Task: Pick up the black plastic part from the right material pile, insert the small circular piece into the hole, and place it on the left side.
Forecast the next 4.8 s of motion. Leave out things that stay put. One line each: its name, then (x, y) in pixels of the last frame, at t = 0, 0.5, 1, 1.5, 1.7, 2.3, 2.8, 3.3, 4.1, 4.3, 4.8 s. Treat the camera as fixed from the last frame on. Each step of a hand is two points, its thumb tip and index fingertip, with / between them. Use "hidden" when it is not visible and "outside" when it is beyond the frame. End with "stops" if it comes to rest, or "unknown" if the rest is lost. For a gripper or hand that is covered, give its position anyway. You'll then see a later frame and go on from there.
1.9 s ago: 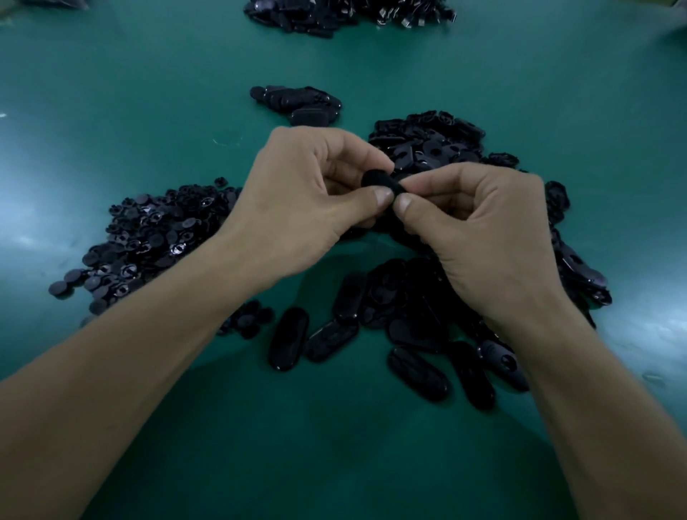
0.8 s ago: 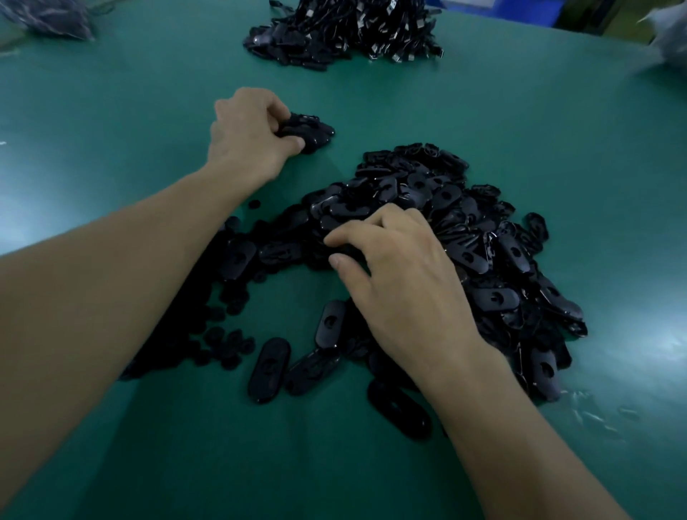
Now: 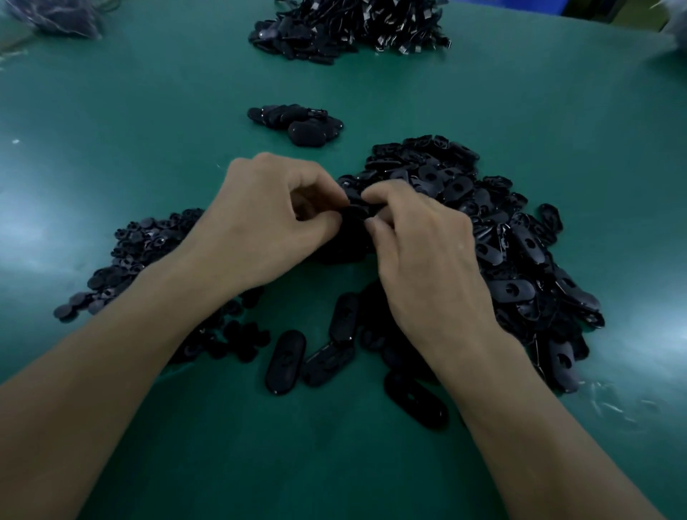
black oval plastic part: (355, 215) (353, 182) (305, 162) (315, 169) (325, 174) (350, 184) (380, 190) (374, 200) (382, 206) (384, 205) (381, 209)
small black round piece: hidden hidden hidden hidden hidden (367, 216) (389, 202) (384, 204) hidden hidden hidden
left hand: (336, 216)/(351, 205) (341, 167)/(333, 178) (297, 145)/(291, 130) (309, 156)/(306, 145) (320, 173)/(316, 158) (345, 201)/(334, 177) (367, 201)/(380, 185) (371, 228)/(383, 178) (377, 199)/(368, 196) (379, 199)/(370, 198) (371, 229)/(369, 204)
right hand: (371, 218)/(363, 196) (373, 200)/(376, 183) (282, 284)/(262, 256) (291, 281)/(280, 267) (307, 269)/(305, 270) (376, 218)/(365, 211) (384, 210)/(390, 198) (382, 209)/(386, 198) (392, 210)/(448, 210) (390, 213)/(447, 211) (388, 215)/(435, 226)

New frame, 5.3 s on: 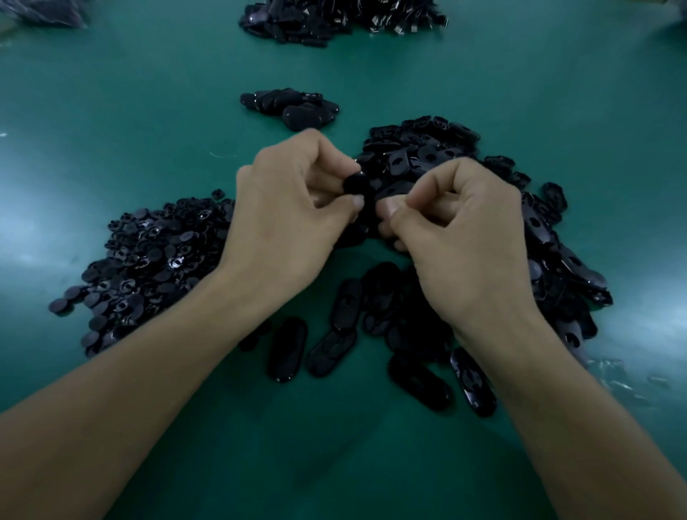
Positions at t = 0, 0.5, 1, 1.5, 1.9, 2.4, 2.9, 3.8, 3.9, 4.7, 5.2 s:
black oval plastic part: (359, 191) (316, 128) (340, 159) (366, 174) (375, 181) (373, 192) (357, 174) (380, 193) (381, 194) (341, 148) (298, 119)
left hand: (361, 199)/(359, 176) (321, 140)/(304, 124) (338, 166)/(334, 151) (351, 178)/(359, 165) (372, 189)/(378, 170) (380, 210)/(392, 176) (370, 181)/(373, 164) (385, 206)/(381, 178) (384, 210)/(380, 182) (337, 155)/(331, 138) (299, 111)/(286, 105)
right hand: (385, 200)/(408, 204) (294, 275)/(313, 261) (332, 206)/(343, 223) (390, 184)/(387, 169) (387, 188)/(392, 176) (383, 198)/(384, 191) (376, 185)/(366, 157) (384, 202)/(397, 198) (387, 204)/(399, 200) (391, 202)/(386, 184) (338, 231)/(343, 190)

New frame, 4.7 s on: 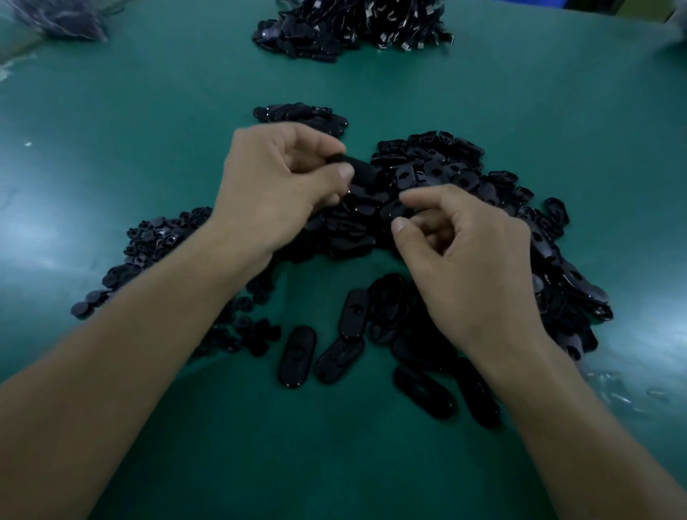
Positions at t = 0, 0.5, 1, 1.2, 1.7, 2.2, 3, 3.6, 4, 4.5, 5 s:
black oval plastic part: (352, 168) (308, 136) (301, 135) (295, 134) stops
black oval plastic part: hidden hidden (364, 239) (368, 208) (350, 198) (325, 178) (361, 194) (367, 207) (366, 211) (367, 231) (365, 211)
small black round piece: hidden hidden hidden hidden hidden (332, 252) (388, 199) (384, 207) hidden hidden hidden
left hand: (346, 171)/(340, 156) (309, 127)/(297, 121) (324, 131)/(319, 136) (336, 157)/(343, 158) (342, 183)/(341, 172) (321, 164)/(316, 159) (360, 207)/(362, 175) (369, 218)/(377, 184) (373, 223)/(382, 191) (365, 237)/(380, 220) (371, 224)/(373, 195)
right hand: (397, 218)/(393, 200) (346, 244)/(351, 205) (360, 238)/(354, 217) (372, 211)/(362, 199) (355, 224)/(363, 223) (334, 249)/(333, 239) (387, 208)/(388, 194) (382, 211)/(384, 203) (378, 215)/(381, 204) (387, 233)/(390, 235) (381, 218)/(373, 199)

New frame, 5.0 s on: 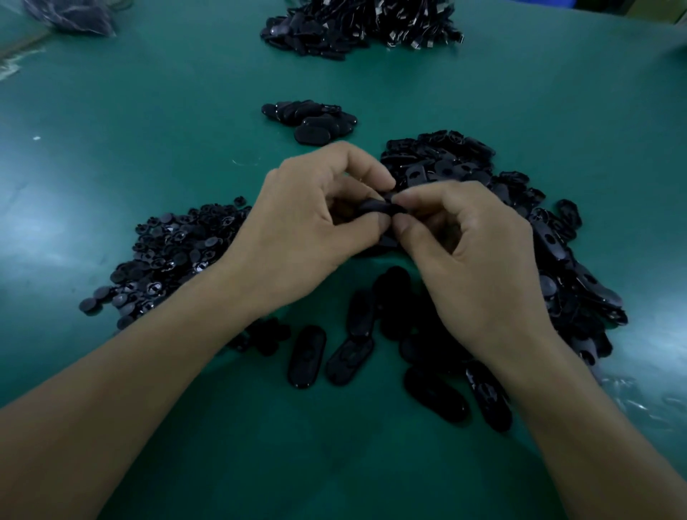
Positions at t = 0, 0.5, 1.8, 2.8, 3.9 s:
black oval plastic part: (381, 209) (387, 212) (327, 138) hidden (307, 130)
black oval plastic part: hidden hidden hidden (378, 244) (396, 188)
left hand: (385, 222)/(388, 193) (389, 227)/(391, 198) (325, 137)/(319, 120) (336, 125)/(335, 123) (377, 210)/(390, 190)
right hand: (394, 217)/(388, 197) (391, 220)/(401, 215) (407, 224)/(402, 204) (367, 248)/(368, 225) (423, 186)/(421, 188)

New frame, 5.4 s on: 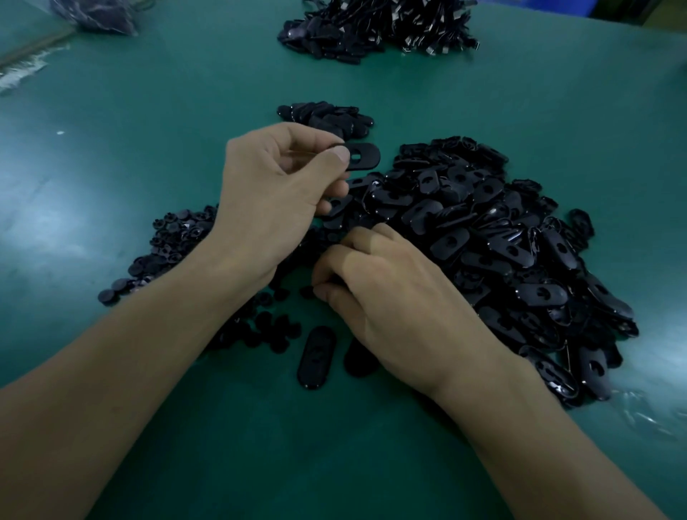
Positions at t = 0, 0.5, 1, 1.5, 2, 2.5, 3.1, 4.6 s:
black oval plastic part: (355, 157) (360, 161) (394, 193) (397, 195) (398, 202) (402, 210) (398, 222) (400, 213)
left hand: (341, 152)/(341, 150) (345, 157)/(346, 157) (379, 184)/(380, 187) (383, 187)/(388, 191) (389, 191)/(393, 189) (399, 204)/(401, 198) (389, 236)/(403, 212) (400, 218)/(398, 198)
right hand: (318, 278)/(314, 273) (342, 249)/(336, 253) (410, 207)/(414, 198) (409, 208)/(417, 198) (407, 203)/(408, 194) (408, 208)/(406, 199) (400, 224)/(420, 223) (405, 221)/(415, 218)

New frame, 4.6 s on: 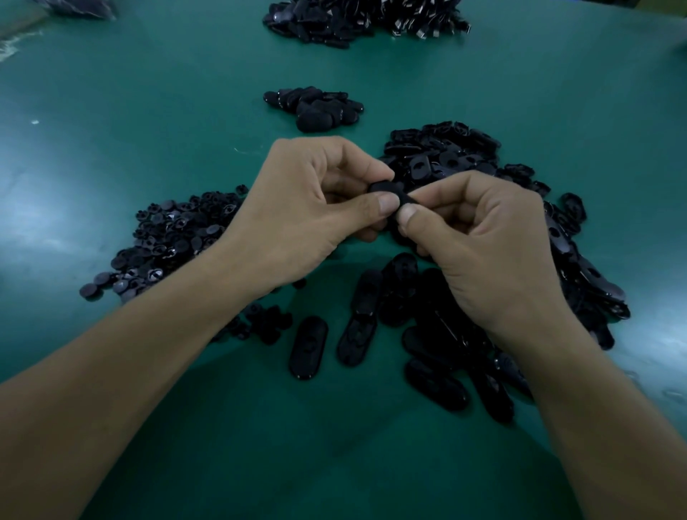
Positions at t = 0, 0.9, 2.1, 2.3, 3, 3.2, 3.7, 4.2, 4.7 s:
black oval plastic part: (391, 198) (369, 173) (321, 124) (313, 116) stops
black oval plastic part: hidden hidden (363, 240) (366, 237) (382, 182) (386, 185) (374, 187) (341, 159) (355, 163)
left hand: (391, 204)/(388, 184) (366, 173)/(355, 164) (347, 131)/(342, 138) (353, 167)/(349, 173) (358, 165)/(367, 175) (361, 173)/(376, 170) (395, 199)/(390, 176) (339, 144)/(337, 139) (343, 158)/(344, 150)
right hand: (396, 208)/(407, 204) (399, 204)/(397, 175) (355, 238)/(369, 228) (360, 224)/(374, 228) (398, 195)/(394, 170) (405, 189)/(402, 167) (400, 191)/(400, 147) (291, 277)/(290, 262) (353, 217)/(352, 235)

